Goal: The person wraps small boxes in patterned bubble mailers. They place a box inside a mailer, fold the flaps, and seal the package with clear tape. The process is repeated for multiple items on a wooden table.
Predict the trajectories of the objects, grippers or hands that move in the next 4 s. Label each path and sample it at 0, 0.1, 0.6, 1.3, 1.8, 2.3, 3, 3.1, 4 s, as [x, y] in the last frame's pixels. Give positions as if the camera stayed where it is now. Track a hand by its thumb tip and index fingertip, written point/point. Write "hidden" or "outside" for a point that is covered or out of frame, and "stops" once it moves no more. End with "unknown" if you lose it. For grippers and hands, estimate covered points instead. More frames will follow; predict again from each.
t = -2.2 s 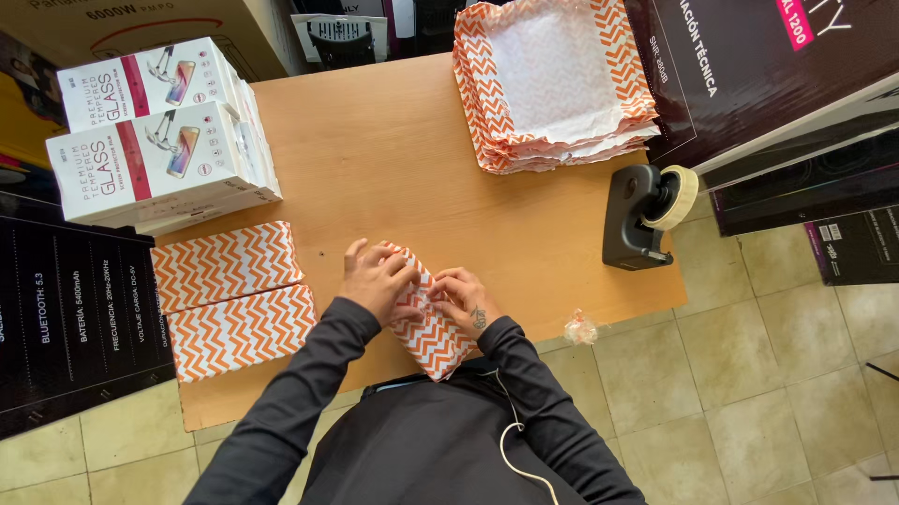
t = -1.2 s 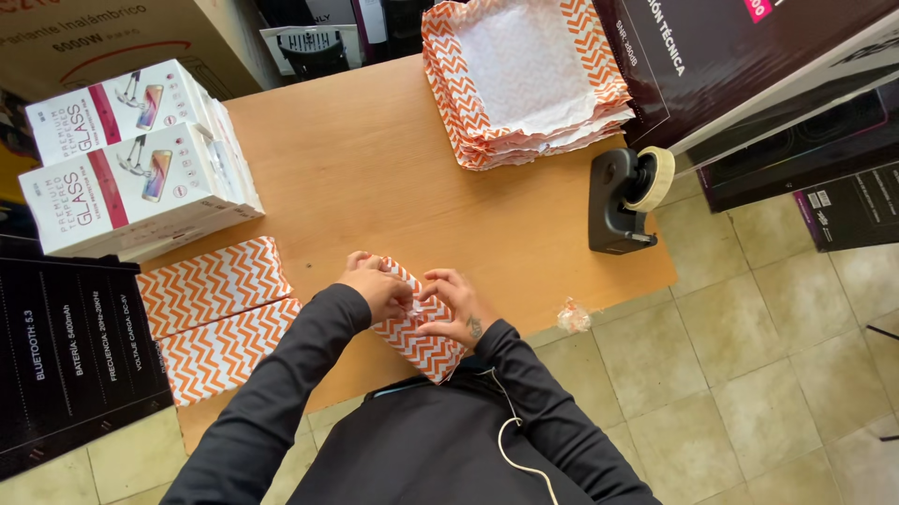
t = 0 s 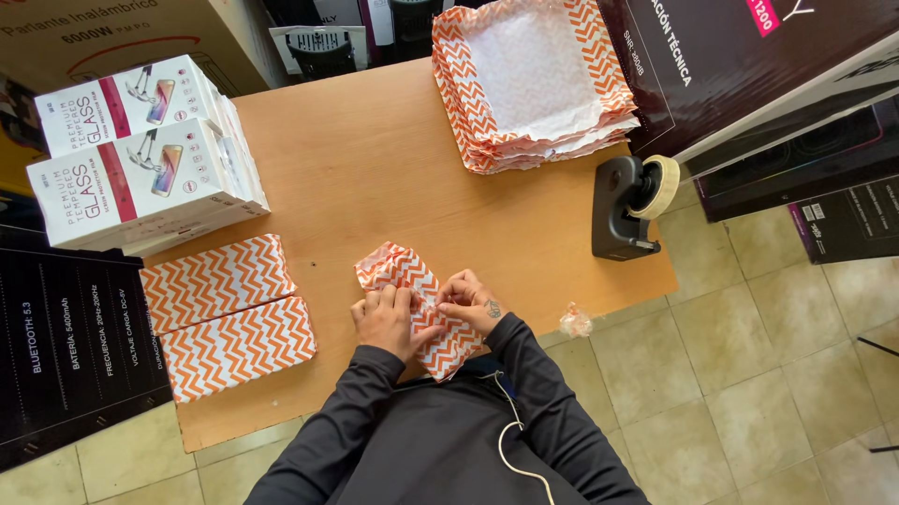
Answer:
orange chevron wrapping paper: [417, 309] [418, 309] [413, 292] [394, 298] [398, 296] [397, 297] [396, 298] [397, 296] [418, 287]
left hand: [442, 329]/[412, 306] [443, 329]/[412, 306] [437, 311]/[405, 288] [400, 322]/[386, 294] [408, 320]/[393, 293] [409, 320]/[393, 294] [408, 319]/[393, 293] [407, 320]/[393, 293] [408, 330]/[418, 265]
right hand: [439, 305]/[439, 301] [446, 297]/[447, 296] [565, 305]/[570, 309] [454, 299]/[460, 286] [454, 298]/[468, 297] [455, 298]/[461, 286] [463, 296]/[468, 298] [488, 301]/[489, 304] [480, 310]/[484, 303]

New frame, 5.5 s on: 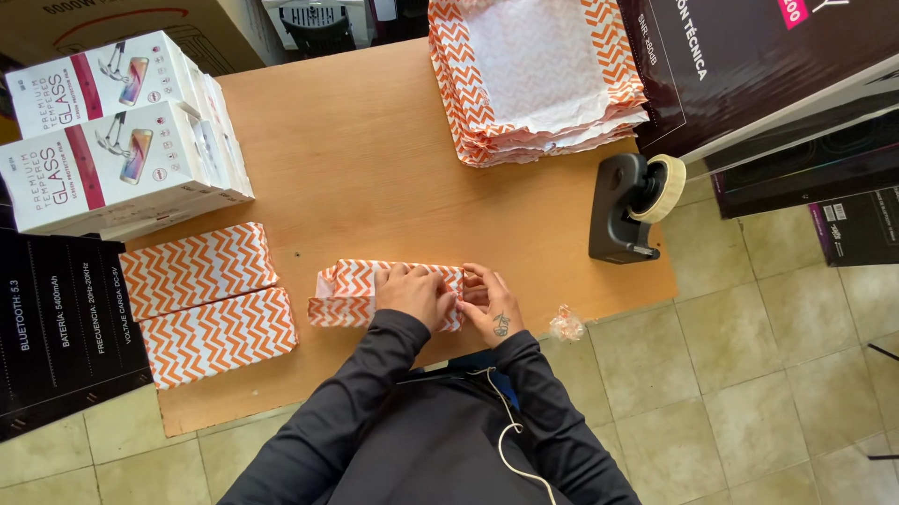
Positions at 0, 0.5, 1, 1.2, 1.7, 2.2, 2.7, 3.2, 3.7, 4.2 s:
orange chevron wrapping paper: [385, 293] [384, 279] [385, 269] [386, 271] [389, 271] [389, 269] [390, 270] [390, 271] [391, 271] [397, 271]
left hand: [449, 294]/[436, 293] [447, 297]/[440, 290] [450, 313]/[434, 293] [452, 314]/[433, 294] [454, 315]/[433, 294] [454, 314]/[433, 295] [457, 315]/[433, 295] [456, 315]/[435, 293] [449, 317]/[429, 289] [427, 309]/[425, 306]
right hand: [458, 301]/[465, 265] [452, 301]/[457, 275] [452, 291]/[456, 288] [456, 295]/[459, 294] [472, 300]/[474, 297] [471, 302]/[476, 304] [471, 307]/[476, 309] [543, 322]/[542, 325] [598, 324]/[604, 339] [443, 328]/[446, 293]

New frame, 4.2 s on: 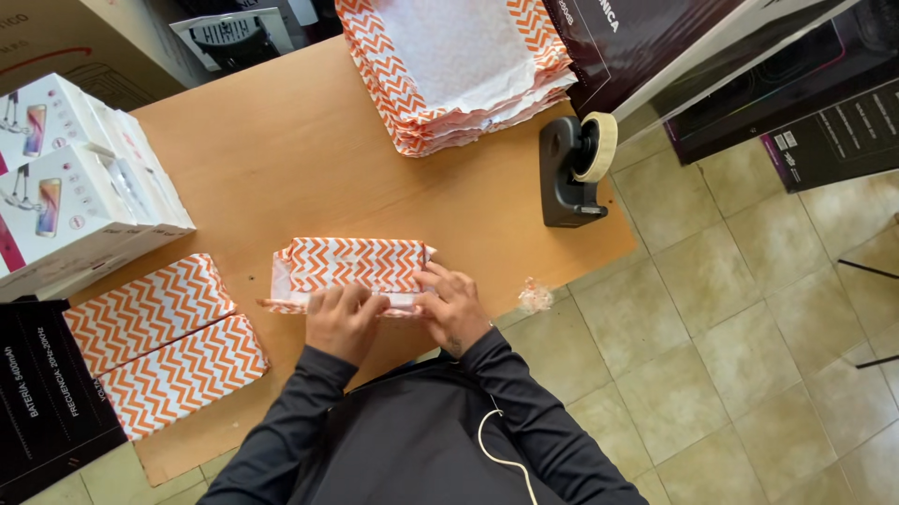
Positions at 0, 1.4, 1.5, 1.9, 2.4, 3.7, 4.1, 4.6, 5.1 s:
orange chevron wrapping paper: [351, 275] [402, 292] [403, 286] [400, 284] [397, 285] [402, 278] stops
white tempered glass screen protector box: [377, 300] [398, 294] [397, 290] [383, 286] [384, 289] [388, 281] stops
left hand: [388, 306]/[385, 304] [370, 309]/[368, 268] [372, 317]/[363, 260] [366, 307]/[335, 259] [348, 321]/[333, 276] [369, 288]/[361, 286] [370, 285]/[367, 287] [378, 279]/[362, 284] [384, 278]/[364, 271]
right hand: [410, 322]/[406, 287] [443, 289]/[409, 265] [433, 272]/[405, 263] [406, 285]/[404, 275] stops

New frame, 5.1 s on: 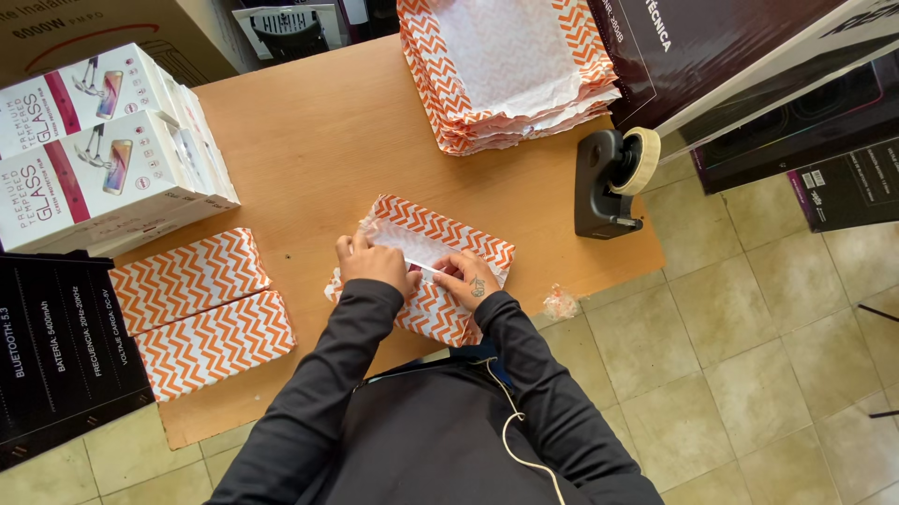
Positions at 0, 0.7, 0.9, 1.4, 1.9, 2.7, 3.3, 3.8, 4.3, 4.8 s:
orange chevron wrapping paper: [428, 274] [426, 276] [422, 277] [421, 282] [423, 286] stops
white tempered glass screen protector box: [421, 275] [425, 278] [428, 280] [433, 283] [433, 287] [435, 298] [428, 293] [413, 291] [410, 294] [410, 300]
left hand: [414, 272]/[394, 264] [419, 279]/[402, 266] [432, 291]/[433, 283] [432, 297]/[426, 293] [417, 292]/[417, 283] [427, 307]/[417, 302] [405, 302]/[416, 290] [405, 312]/[388, 301] [393, 311]/[388, 311] [394, 338]/[394, 320]
right hand: [435, 277]/[437, 268] [436, 283]/[434, 266] [443, 282]/[436, 272] [441, 286]/[433, 273] [440, 286]/[432, 273] [440, 289]/[433, 276] [439, 288]/[433, 274] [441, 286]/[435, 276] [438, 289]/[434, 283] [437, 294]/[426, 282]

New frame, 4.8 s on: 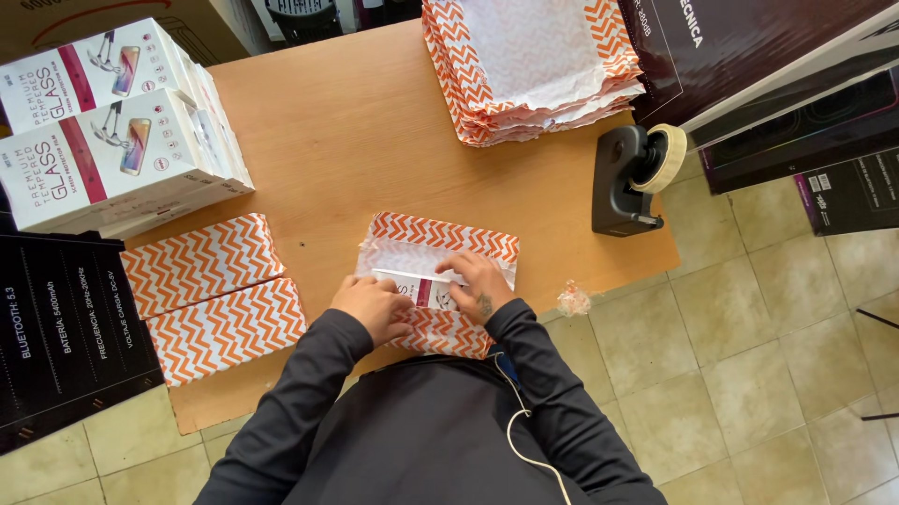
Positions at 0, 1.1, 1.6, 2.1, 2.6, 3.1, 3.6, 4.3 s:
orange chevron wrapping paper: [437, 285] [435, 288] [434, 288] [435, 289] [435, 288] [436, 287] [433, 281] [426, 263]
white tempered glass screen protector box: [423, 292] [416, 297] [415, 297] [419, 298] [416, 297] [422, 294] [423, 285] [416, 265]
left hand: [405, 330]/[405, 311] [405, 339]/[407, 319] [405, 339]/[407, 320] [406, 339]/[405, 320] [408, 340]/[405, 320] [404, 342]/[406, 314] [404, 318]/[397, 295] [397, 286]/[387, 276]
right hand: [451, 287]/[440, 274] [417, 280]/[422, 275] [415, 287]/[425, 288] [419, 276]/[425, 274] [411, 281]/[417, 284] [434, 272]/[437, 275] [590, 266]/[593, 268] [561, 306]/[561, 305]

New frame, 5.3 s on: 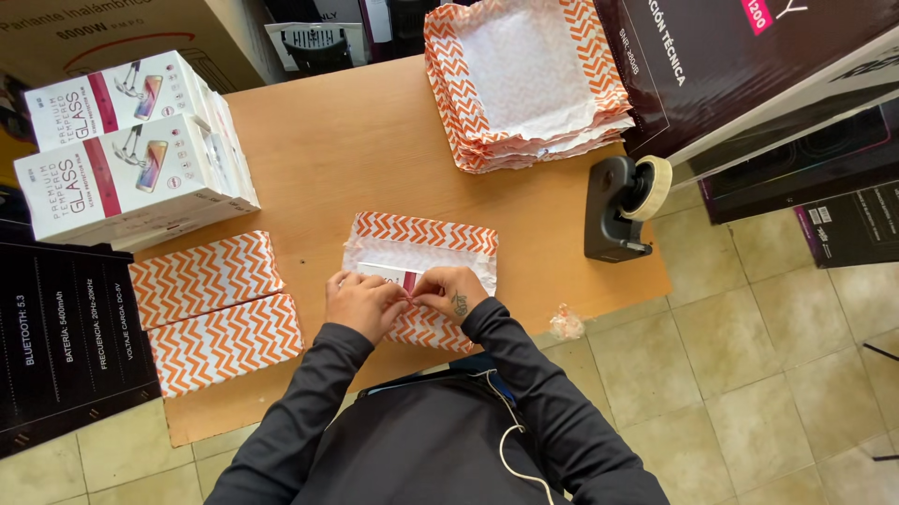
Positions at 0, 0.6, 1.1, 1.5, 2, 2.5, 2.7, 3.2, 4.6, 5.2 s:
orange chevron wrapping paper: [420, 281] [464, 253] [426, 272] [420, 279] [420, 279] [420, 279] [420, 279] [420, 279] [425, 271] [538, 28]
white tempered glass screen protector box: [409, 283] [465, 239] [446, 264] [448, 267] [446, 268] [409, 289] [346, 271] [177, 90] [125, 117] [125, 117]
left hand: [403, 303]/[399, 297] [412, 296]/[400, 281] [355, 297]/[354, 243] [391, 321]/[387, 287] [447, 328]/[410, 270] [323, 293]/[298, 271] [215, 311]/[212, 292] outside/[28, 214] [337, 290]/[344, 279] [458, 82]/[458, 73]
right hand: [417, 299]/[417, 293] [454, 263]/[458, 250] [437, 286]/[435, 276] [473, 279]/[484, 271] [470, 273]/[472, 252] [443, 273]/[431, 237] [371, 249]/[363, 214] [150, 38]/[154, 27] [522, 270]/[514, 265] [620, 71]/[631, 46]

